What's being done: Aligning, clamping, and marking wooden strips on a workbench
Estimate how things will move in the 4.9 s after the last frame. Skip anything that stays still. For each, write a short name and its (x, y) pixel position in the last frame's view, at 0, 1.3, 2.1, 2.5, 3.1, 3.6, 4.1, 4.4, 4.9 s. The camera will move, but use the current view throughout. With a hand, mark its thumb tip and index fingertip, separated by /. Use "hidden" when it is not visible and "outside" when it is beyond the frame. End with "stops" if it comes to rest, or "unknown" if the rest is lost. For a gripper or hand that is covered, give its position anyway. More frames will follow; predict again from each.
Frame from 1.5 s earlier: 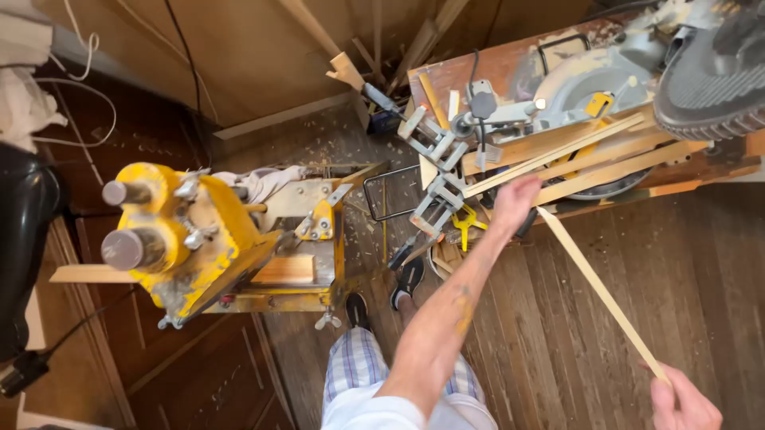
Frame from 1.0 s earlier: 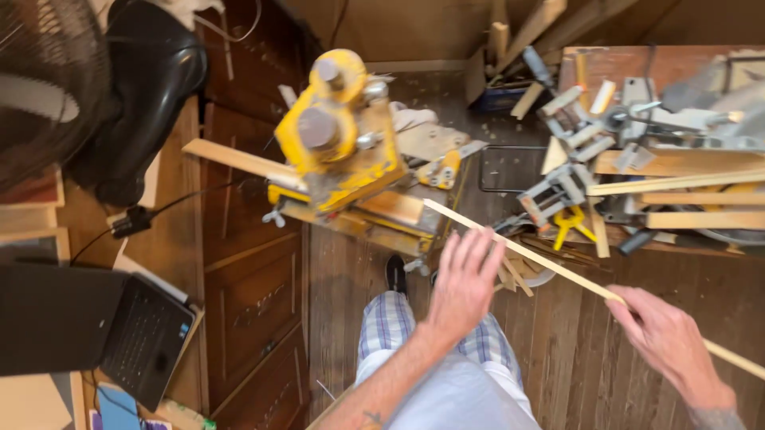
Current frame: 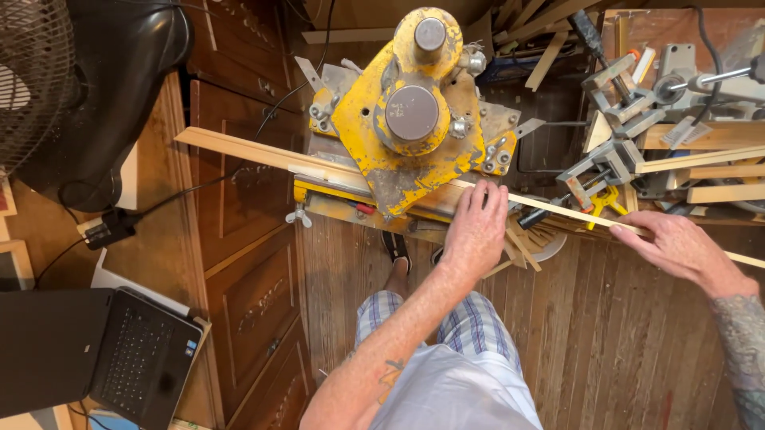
long pale wooden molding strip: (610, 223) (601, 215) (606, 220) (622, 226) (597, 220) (592, 221) (587, 219) (588, 219) (583, 217)
left hand: (496, 229)/(504, 188) (482, 224)/(482, 192) (483, 223)/(483, 190) (484, 208)/(484, 181) (493, 208)/(482, 184) (486, 213)/(481, 201) (480, 210)/(478, 190) (482, 207)/(479, 189) (483, 213)/(480, 195)
right hand: (615, 232)/(617, 228) (508, 201)/(495, 189) (513, 201)/(496, 185) (483, 209)/(480, 182) (492, 203)/(475, 182) (473, 198)/(469, 181) stops

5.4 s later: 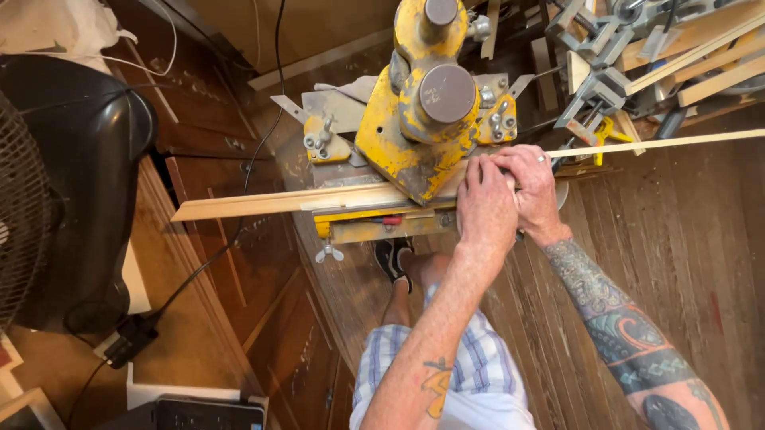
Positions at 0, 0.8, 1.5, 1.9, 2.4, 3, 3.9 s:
long pale wooden molding strip: (622, 147) (613, 150) (620, 150) (661, 146) (717, 215) (646, 279) outside
left hand: (504, 185)/(490, 162) (504, 185)/(493, 166) (503, 189)/(493, 171) (514, 193)/(503, 165) (598, 262)/(567, 215) (690, 316)/(669, 282) (691, 286)/(661, 293)
right hand: (504, 168)/(490, 162) (504, 167)/(491, 161) (507, 169)/(492, 159) (575, 164)/(569, 163) (680, 234)/(666, 214) (748, 268)/(719, 227) outside

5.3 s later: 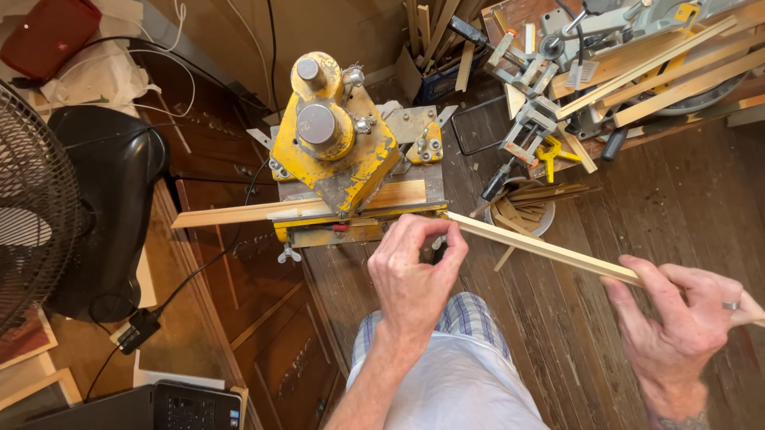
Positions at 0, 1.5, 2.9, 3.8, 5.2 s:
long pale wooden molding strip: (604, 269) (619, 302) (639, 323) (637, 328) hidden
left hand: (449, 226)/(448, 234) (456, 252)/(458, 264) (519, 314)/(516, 275) (508, 329)/(514, 289) (553, 327)/(553, 298)
right hand: (610, 272)/(629, 259) (612, 307)/(628, 291) (628, 336)/(630, 303) (621, 337)/(623, 306) (555, 331)/(547, 304)

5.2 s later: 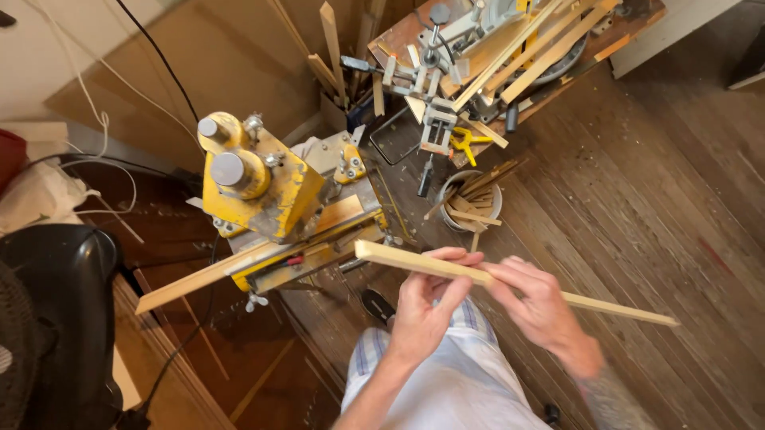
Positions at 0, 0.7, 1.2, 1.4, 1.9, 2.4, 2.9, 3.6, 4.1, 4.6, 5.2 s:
long pale wooden molding strip: hidden (506, 213) (501, 196) (500, 203) (479, 241) (497, 287) (490, 296) (430, 281) (431, 278) (427, 275) (440, 293)
second pale wooden molding strip: hidden (516, 52) (532, 58) (569, 100) (520, 231) (585, 276) (588, 304) (437, 298) (441, 287) (444, 291) (457, 320)
left hand: (470, 278)/(465, 255) (462, 206)/(471, 207) (456, 187)/(470, 192) (454, 188)/(465, 192) (445, 224)/(462, 222) (456, 250)/(471, 247) (437, 248)/(453, 243) (422, 280)/(432, 265) (434, 283)/(443, 280) (446, 295)/(452, 285) (460, 297)/(449, 287)
right hand: (486, 285)/(475, 267) (511, 52)/(523, 53) (532, 54)/(542, 49) (555, 105)/(553, 96) (530, 265)/(533, 243) (589, 240)/(593, 226) (630, 297)/(572, 267) (509, 327)/(502, 309) (502, 318)/(500, 297) (504, 316)/(505, 301) (503, 323)/(507, 316)

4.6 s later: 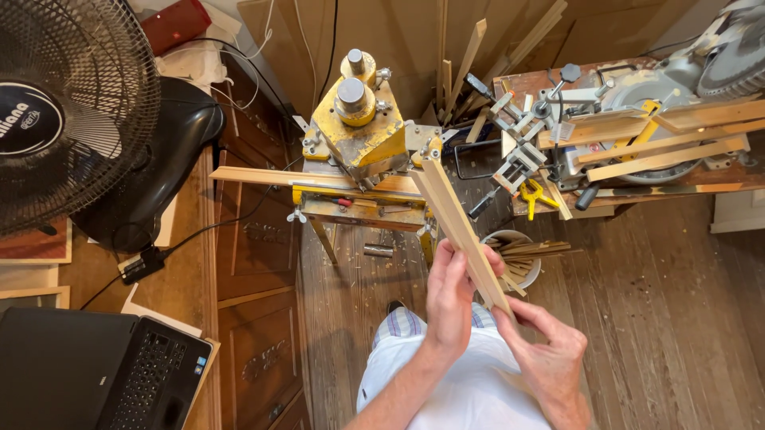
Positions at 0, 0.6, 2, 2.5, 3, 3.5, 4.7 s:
long pale wooden molding strip: (454, 239) (459, 253) (466, 279) (472, 285) (469, 302) (459, 310) (457, 310)
second pale wooden molding strip: (469, 236) (469, 256) (485, 270) (490, 274) (486, 292) (477, 297) (476, 299)
left hand: (464, 253)/(472, 252) (478, 250)/(471, 246) (451, 237)/(448, 228) (452, 244)/(455, 244) (400, 259)/(423, 207) (392, 268)/(410, 228) (379, 272)/(446, 228)
right hand: (497, 313)/(506, 300) (495, 314)/(502, 307) (490, 339)/(516, 322) (498, 341)/(518, 324) (495, 357)/(512, 335) (493, 360)/(509, 338) (505, 349)/(507, 318)

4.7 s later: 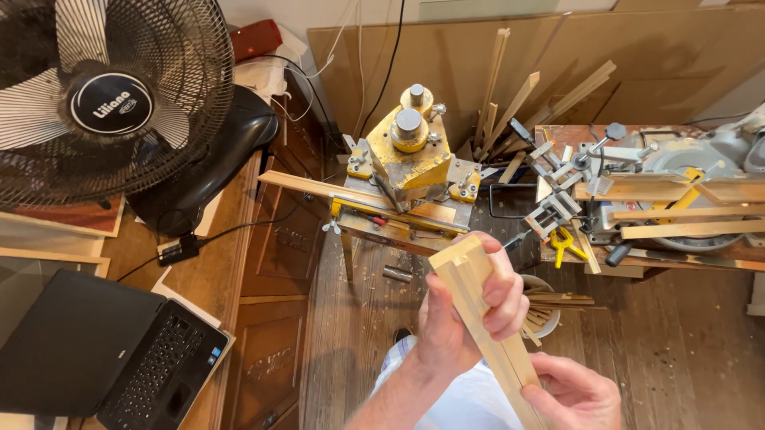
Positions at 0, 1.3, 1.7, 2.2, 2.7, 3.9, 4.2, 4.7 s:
long pale wooden molding strip: (485, 338) (491, 333) (490, 333) (485, 330) (483, 330) (483, 330) (486, 323) (494, 325)
left hand: (430, 284)/(496, 254) (445, 273)/(458, 251) (441, 272)/(461, 247) (430, 269)/(450, 242) (429, 270)/(449, 245) (433, 266)/(445, 242) (437, 262)/(447, 236) (447, 262)/(450, 233)
right hand: (523, 390)/(529, 359) (527, 383)/(524, 355) (527, 383)/(525, 357) (520, 380)/(522, 353) (521, 380)/(518, 357) (521, 377)/(514, 355) (533, 352)/(520, 319) (480, 269)/(486, 212)

